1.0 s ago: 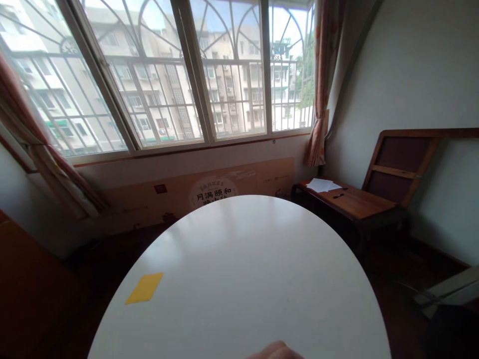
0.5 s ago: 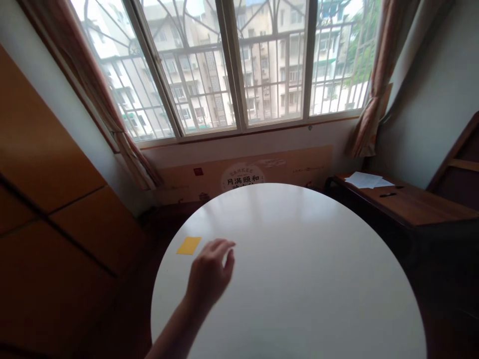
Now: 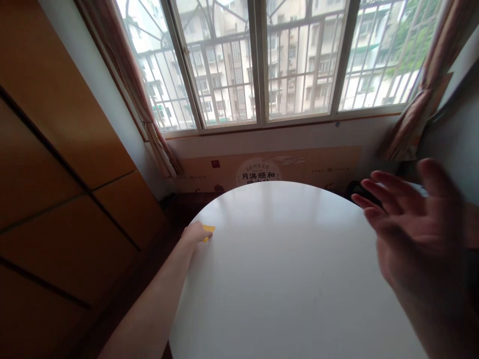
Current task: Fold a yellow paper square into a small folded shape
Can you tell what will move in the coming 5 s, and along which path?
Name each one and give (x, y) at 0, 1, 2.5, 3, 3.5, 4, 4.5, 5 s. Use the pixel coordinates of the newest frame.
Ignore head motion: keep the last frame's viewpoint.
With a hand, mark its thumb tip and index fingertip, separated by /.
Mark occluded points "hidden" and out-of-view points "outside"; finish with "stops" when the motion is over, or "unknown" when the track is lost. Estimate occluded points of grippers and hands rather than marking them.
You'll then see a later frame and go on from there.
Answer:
stack of yellow paper squares: (208, 232) (275, 238) (284, 242) (283, 241) (284, 241) (284, 245) (283, 238) (283, 236)
left hand: (212, 231)/(204, 230) (279, 244)/(279, 230) (275, 241)/(279, 246) (274, 237)/(275, 247) (274, 239)/(276, 247) (275, 243)/(279, 249) (279, 241)/(276, 249) (278, 235)/(278, 241)
right hand: (368, 211)/(428, 166) (287, 236)/(281, 233) (292, 243)/(290, 245) (293, 240)/(291, 247) (293, 242)/(290, 248) (292, 246)/(290, 251) (290, 238)/(295, 244) (291, 238)/(293, 242)

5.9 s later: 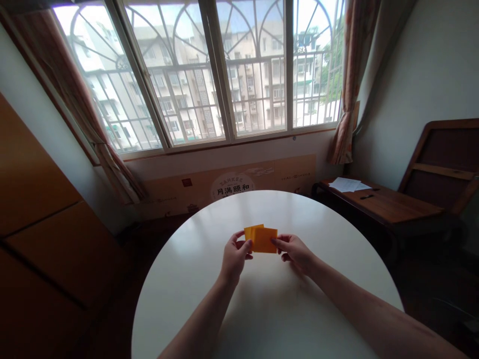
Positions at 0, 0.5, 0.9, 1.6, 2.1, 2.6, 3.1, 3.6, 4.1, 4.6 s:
stack of yellow paper squares: (260, 238) (260, 237) (262, 237) (262, 239) (262, 240) (235, 232) (222, 230) (258, 240) (259, 251) (260, 249)
single yellow paper square: hidden hidden hidden hidden hidden (270, 232) (277, 246) (276, 246) stops
left hand: (254, 238)/(248, 232) (252, 238)/(239, 224) (256, 239)/(246, 230) (254, 238)/(258, 243) (257, 243)/(260, 244) (231, 235)/(234, 235) (217, 234)/(219, 229) (251, 239)/(256, 237) (250, 251)/(257, 253) (249, 248)/(255, 255)
right hand: (269, 239)/(273, 244) (271, 237)/(272, 242) (272, 236)/(271, 242) (271, 240)/(270, 243) (271, 238)/(268, 243) (275, 233)/(271, 237) (284, 241)/(284, 243) (266, 244)/(265, 244) (269, 253)/(269, 257) (271, 249)/(270, 256)

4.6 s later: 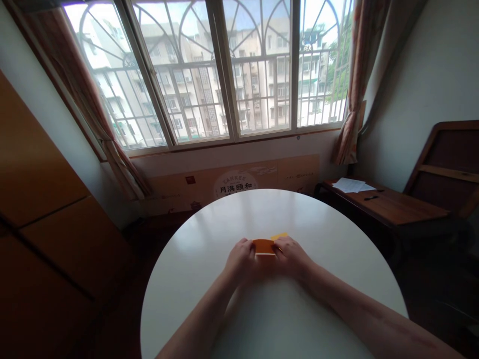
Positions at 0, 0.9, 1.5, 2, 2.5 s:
stack of yellow paper squares: (263, 246) (263, 247) (254, 239) (193, 242) (193, 246)
left hand: (253, 245)/(258, 252) (253, 249)/(258, 255) (245, 241)/(247, 246) (189, 243)/(185, 246) (186, 246)/(182, 250)
right hand: (274, 247)/(273, 253) (275, 246)/(274, 253) (280, 234)/(277, 240) (280, 236)/(278, 242) (281, 233)/(280, 243)

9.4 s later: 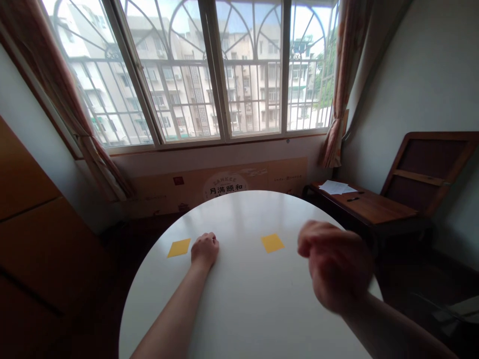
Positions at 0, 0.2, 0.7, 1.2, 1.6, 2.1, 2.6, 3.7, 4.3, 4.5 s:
single yellow paper square: (272, 242) (272, 242) (272, 242) (273, 245) (273, 245) (269, 243) (268, 242) (255, 237) (254, 240) (256, 244)
left hand: (213, 240)/(215, 242) (215, 239)/(216, 240) (220, 244)/(220, 241) (223, 246)/(221, 243) (223, 246)/(221, 243) (228, 243)/(229, 241) (265, 248)/(267, 251) (252, 241)/(253, 246) (256, 244)/(254, 246) (259, 243)/(258, 251)
right hand: (312, 258)/(288, 240) (269, 224)/(266, 220) (273, 253)/(274, 239) (273, 251)/(275, 240) (273, 251)/(275, 240) (273, 251)/(272, 244) (268, 252)/(269, 253) (264, 243)/(262, 241) (259, 246)/(260, 247) (259, 243)/(260, 249)

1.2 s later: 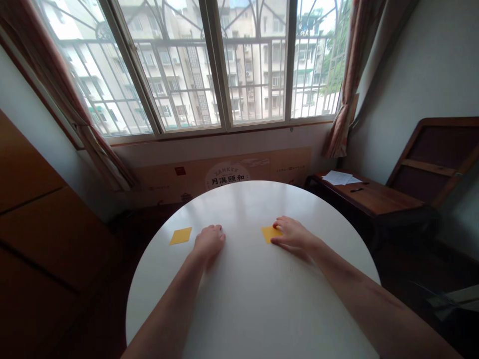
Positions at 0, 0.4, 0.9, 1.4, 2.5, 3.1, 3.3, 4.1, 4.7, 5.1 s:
single yellow paper square: (272, 234) (272, 234) (268, 232) (267, 232) (253, 227) (252, 230) (254, 234) (249, 233) (243, 221) (249, 222)
left hand: (222, 235)/(221, 232) (222, 235)/(221, 232) (227, 232)/(229, 230) (263, 237)/(265, 240) (251, 230)/(252, 235) (255, 233)/(253, 235) (258, 232)/(257, 240) (256, 236)/(251, 240) (249, 230)/(248, 234) (253, 236)/(251, 236)
right hand: (273, 240)/(274, 230) (272, 240)/(275, 229) (272, 240)/(271, 234) (267, 241)/(267, 242) (262, 232)/(261, 230) (258, 236)/(258, 237) (258, 232)/(259, 238) (254, 235)/(260, 240) (250, 229)/(251, 228) (253, 230)/(254, 235)

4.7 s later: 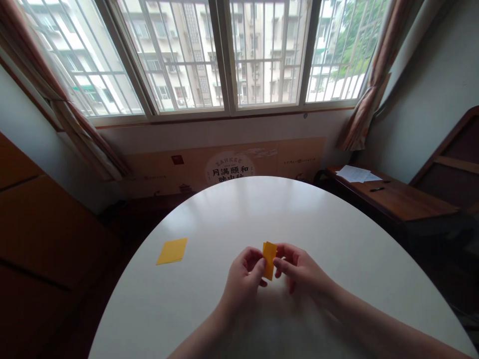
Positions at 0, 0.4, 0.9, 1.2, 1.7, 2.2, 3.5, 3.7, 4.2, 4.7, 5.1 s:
single yellow paper square: (269, 260) (276, 266) (283, 271) (289, 282) (294, 280) (293, 278) (295, 277) stops
left hand: (270, 260)/(266, 263) (276, 269)/(271, 268) (275, 270)/(269, 267) (278, 276)/(277, 264) (284, 286)/(286, 276) (288, 287)/(288, 278) (288, 288)/(291, 280) stops
right hand: (272, 259)/(268, 250) (276, 261)/(274, 263) (281, 260)/(281, 266) (282, 272)/(278, 274) (287, 271)/(287, 285) (289, 275)/(294, 292) stops

